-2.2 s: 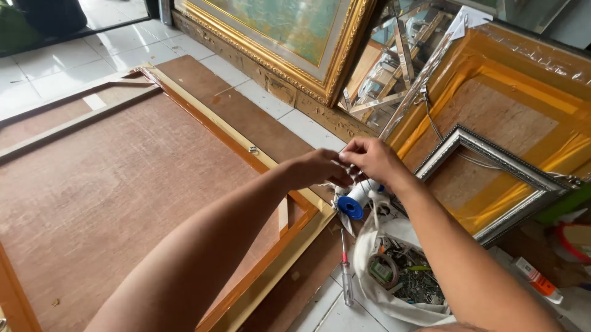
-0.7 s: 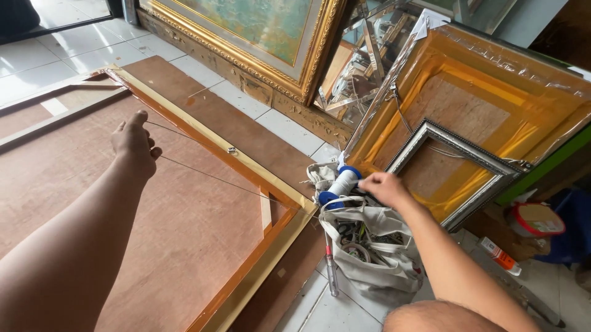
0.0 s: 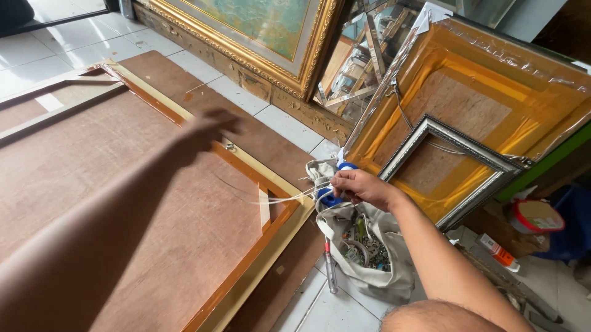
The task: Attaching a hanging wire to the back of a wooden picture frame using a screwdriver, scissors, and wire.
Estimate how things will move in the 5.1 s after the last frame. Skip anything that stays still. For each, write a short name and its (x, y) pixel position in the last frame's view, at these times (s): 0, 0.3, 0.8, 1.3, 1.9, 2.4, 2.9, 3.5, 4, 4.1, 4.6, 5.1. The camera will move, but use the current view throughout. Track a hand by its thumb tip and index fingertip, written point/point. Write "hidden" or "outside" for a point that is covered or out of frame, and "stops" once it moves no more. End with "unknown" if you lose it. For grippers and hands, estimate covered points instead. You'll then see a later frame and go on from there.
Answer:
white hanging cord: (282, 199) (330, 207) (286, 193) (285, 206) (282, 208) (293, 207) (243, 110) (63, 194) (36, 200) (4, 207) (116, 235) (268, 199)
white cloth tool bag: (367, 249) (367, 249) (365, 250) (369, 245) (367, 245) (311, 237) stops
left hand: (243, 119)/(239, 122) (364, 194)/(358, 189) (278, 163)/(272, 168) (253, 188)/(253, 191) (282, 191)/(267, 186) (353, 180)/(352, 175) (208, 97)/(204, 110) (46, 167)/(51, 179) outside outside (52, 164)/(43, 164) (293, 157)/(293, 166)
right hand: (334, 181)/(335, 190) (343, 172)/(351, 187) (382, 238)/(378, 229) (364, 216)/(369, 240) (338, 217)/(347, 218) (339, 137)/(333, 144) (334, 111)/(338, 111) (95, 145)/(106, 161) (180, 128)/(191, 133) (161, 146)/(164, 110) (262, 151)/(273, 161) (262, 126)/(267, 129)

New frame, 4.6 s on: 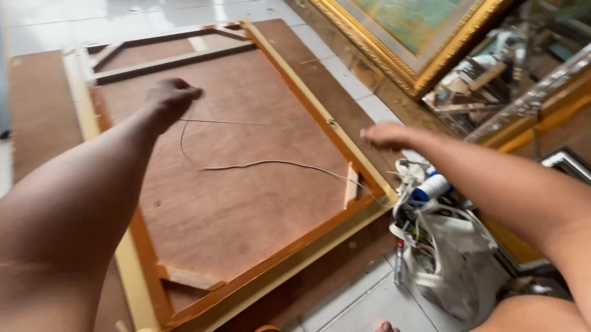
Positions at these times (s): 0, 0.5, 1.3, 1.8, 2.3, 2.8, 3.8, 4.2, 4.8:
white hanging cord: (226, 167) (365, 179) (359, 189) (344, 165) (343, 165) (342, 164) (346, 172) (358, 196) (342, 180)
white cloth tool bag: (446, 258) (446, 258) (465, 263) (467, 260) (467, 261) (465, 259) (460, 263) stops
left hand: (204, 94)/(195, 93) (404, 147)/(400, 156) (355, 180)/(344, 177) (438, 210)/(421, 205) (439, 213)/(414, 197) (429, 212)/(418, 209) (419, 184)/(403, 189) (376, 147)/(372, 138) (364, 161)/(362, 153)
right hand: (365, 135)/(371, 147) (387, 109)/(386, 114) (431, 227)/(420, 211) (432, 220)/(423, 202) (433, 221)/(423, 204) (436, 220)/(420, 198) (441, 239)/(425, 220) (453, 239)/(438, 220) (445, 220)/(429, 200)

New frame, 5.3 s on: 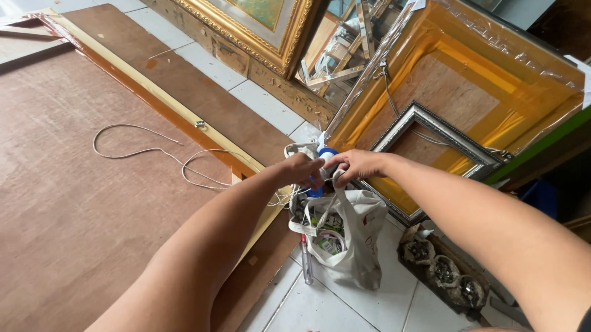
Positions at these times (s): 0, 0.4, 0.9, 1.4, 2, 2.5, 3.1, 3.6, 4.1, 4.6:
white hanging cord: (199, 161) (194, 162) (115, 150) (97, 249) (72, 259) (126, 250) (65, 249) (43, 254) outside (26, 314)
blue spool of white cord: (322, 170) (322, 170) (322, 170) (322, 170) (316, 175) (317, 170) (311, 185) (311, 185) hidden hidden
white cloth tool bag: (344, 235) (343, 237) (345, 233) (336, 234) (341, 241) (339, 243) (331, 247) (288, 237) stops
left hand: (326, 161)/(323, 181) (298, 170)/(301, 167) outside outside (301, 203)/(289, 188) (168, 145)/(148, 155) (38, 79)/(16, 96) (29, 88)/(13, 106) outside outside
right hand: (336, 186)/(322, 169) (338, 195)/(322, 175) (367, 187)/(354, 176) (293, 164)/(286, 162) (303, 154)/(304, 162) (309, 143)/(309, 154) (285, 196)/(279, 187) (248, 148)/(255, 140) outside (144, 100)/(184, 74)

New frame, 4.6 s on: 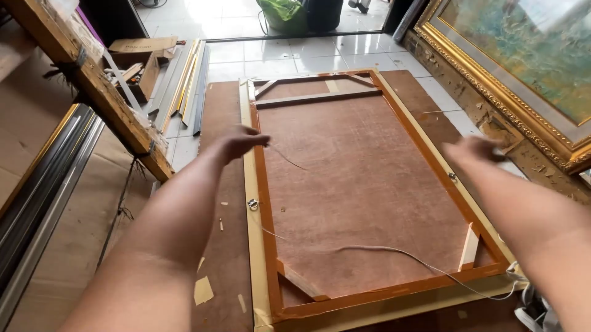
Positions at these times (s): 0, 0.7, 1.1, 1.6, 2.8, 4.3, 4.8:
white hanging cord: (323, 231) (357, 170) (399, 177) (355, 166) (405, 183) (350, 185) (320, 173)
left hand: (271, 136)/(267, 147) (269, 144)/(266, 149) (269, 158)/(265, 161) (324, 146)/(320, 148) (351, 185)/(349, 183) (355, 122)/(353, 133) (220, 107)/(223, 111)
right hand: (444, 144)/(483, 136) (386, 144)/(387, 148) (516, 159)/(535, 156) (325, 140)/(334, 150) (386, 163)/(386, 166) (340, 107)/(332, 121) (371, 152)/(368, 159)

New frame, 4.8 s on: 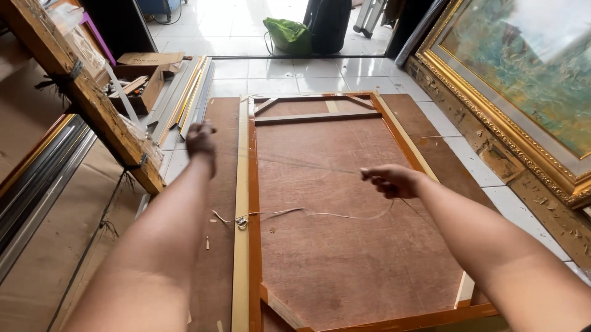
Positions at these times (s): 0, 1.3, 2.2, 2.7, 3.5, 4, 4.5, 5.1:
white hanging cord: (309, 194) (314, 177) (288, 213) (291, 223) (307, 224) (294, 226) (289, 216) (297, 213)
black-handled scissors: hidden hidden hidden hidden outside outside (471, 292) (477, 280)
left hand: (212, 123)/(216, 127) (282, 143)/(272, 147) (496, 221)/(502, 250) (491, 268)/(483, 263) (496, 282)/(489, 279) (477, 258)/(475, 255) (469, 252)/(466, 252) (473, 256)/(468, 255)
right hand: (361, 174)/(358, 181) (400, 193)/(401, 201) (483, 248)/(486, 255) (560, 321)/(560, 324) outside outside (474, 285)/(454, 303) (468, 272)/(460, 300)

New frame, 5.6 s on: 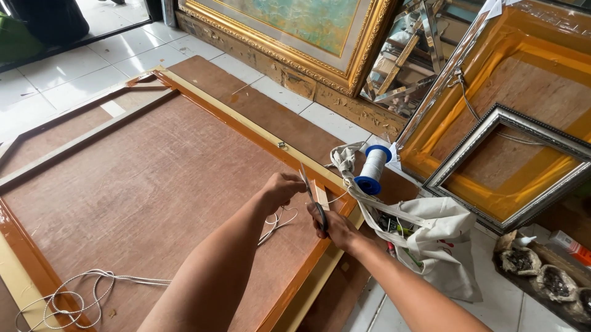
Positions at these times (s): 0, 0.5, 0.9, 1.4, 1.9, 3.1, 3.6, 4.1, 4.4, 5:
white hanging cord: (115, 279) (116, 282) (116, 278) (122, 276) (120, 274) (112, 282) (114, 279) (236, 205) (222, 245) (243, 223)
black-handled scissors: (315, 205) (312, 214) (302, 224) stops
left hand: (304, 190)/(303, 189) (298, 195)/(298, 192) (278, 194)/(277, 188) (292, 187)/(289, 183) (321, 171)/(317, 172) (314, 172)/(311, 169) (311, 171)/(310, 176) (209, 137)/(211, 134) (115, 182)/(119, 189) (217, 160)/(209, 158)
right hand: (305, 203)/(315, 231) (303, 220)/(312, 237) (310, 236)/(316, 226) (327, 201)/(324, 200) (322, 181)/(319, 188) (308, 181)/(310, 186) (302, 178)/(308, 173) (311, 141)/(313, 152) (334, 149)/(335, 157) (294, 155)/(293, 160)

